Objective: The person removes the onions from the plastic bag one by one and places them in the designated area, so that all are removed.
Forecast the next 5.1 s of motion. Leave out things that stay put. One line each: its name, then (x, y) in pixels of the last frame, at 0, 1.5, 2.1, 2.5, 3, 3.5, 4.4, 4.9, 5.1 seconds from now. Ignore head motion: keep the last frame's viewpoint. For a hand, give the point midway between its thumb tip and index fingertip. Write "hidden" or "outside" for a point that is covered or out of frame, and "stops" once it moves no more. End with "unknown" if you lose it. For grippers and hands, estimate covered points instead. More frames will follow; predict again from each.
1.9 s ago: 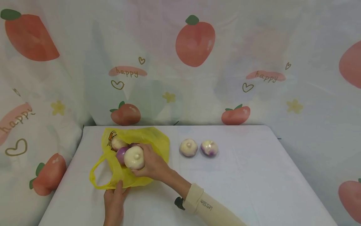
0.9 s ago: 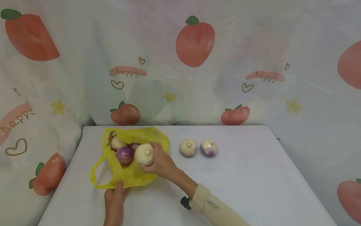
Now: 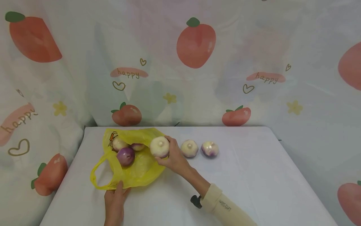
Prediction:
white and purple onion: (160, 148) (178, 142) (188, 140) (198, 139) (207, 137) (215, 139) (229, 144) (228, 149) (228, 149)
right hand: (168, 147) (187, 141) (198, 141) (206, 139) (216, 138) (224, 140) (237, 144) (238, 148) (238, 149)

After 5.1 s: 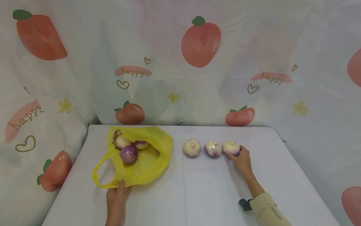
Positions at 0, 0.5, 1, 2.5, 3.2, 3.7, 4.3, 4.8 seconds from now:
right hand: (241, 149) (241, 149) (241, 149) (223, 139) (210, 137) (197, 138) (183, 140) (172, 143)

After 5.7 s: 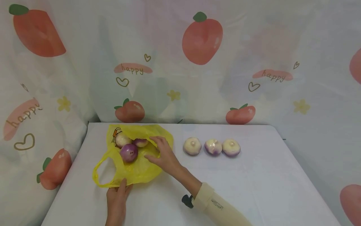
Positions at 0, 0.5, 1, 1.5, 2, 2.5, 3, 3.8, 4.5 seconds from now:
right hand: (154, 147) (147, 153) (151, 152) (159, 146) (166, 144) (166, 147) (165, 147) (160, 151) (135, 155)

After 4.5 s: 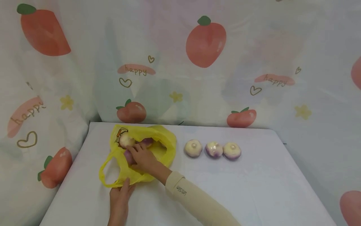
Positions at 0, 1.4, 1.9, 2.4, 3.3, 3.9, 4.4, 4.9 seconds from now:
white and purple onion: (133, 156) (140, 155) (149, 151) (165, 148) (186, 153) (200, 155) (212, 154) (226, 148)
right hand: (136, 155) (143, 154) (154, 150) (171, 148) (190, 153) (205, 156) (218, 156) (233, 150)

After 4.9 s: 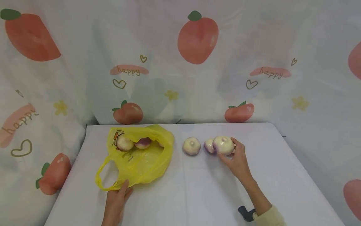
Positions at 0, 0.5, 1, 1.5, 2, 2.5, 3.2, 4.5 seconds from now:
white and purple onion: (223, 146) (244, 139) (252, 143) (249, 147) (248, 150) (248, 149) hidden (248, 150)
right hand: (231, 146) (252, 140) (260, 142) (258, 148) (256, 150) (257, 150) (241, 135) (167, 140)

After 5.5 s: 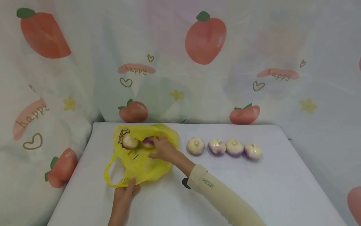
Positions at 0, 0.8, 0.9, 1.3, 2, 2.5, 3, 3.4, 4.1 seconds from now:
white and purple onion: (149, 142) (149, 144) (148, 145) (153, 149) (146, 152) (141, 155) (153, 148) (164, 144) (179, 143)
right hand: (157, 148) (153, 146) (153, 146) (155, 147) (153, 149) (147, 153) (159, 148) (170, 144) (186, 143)

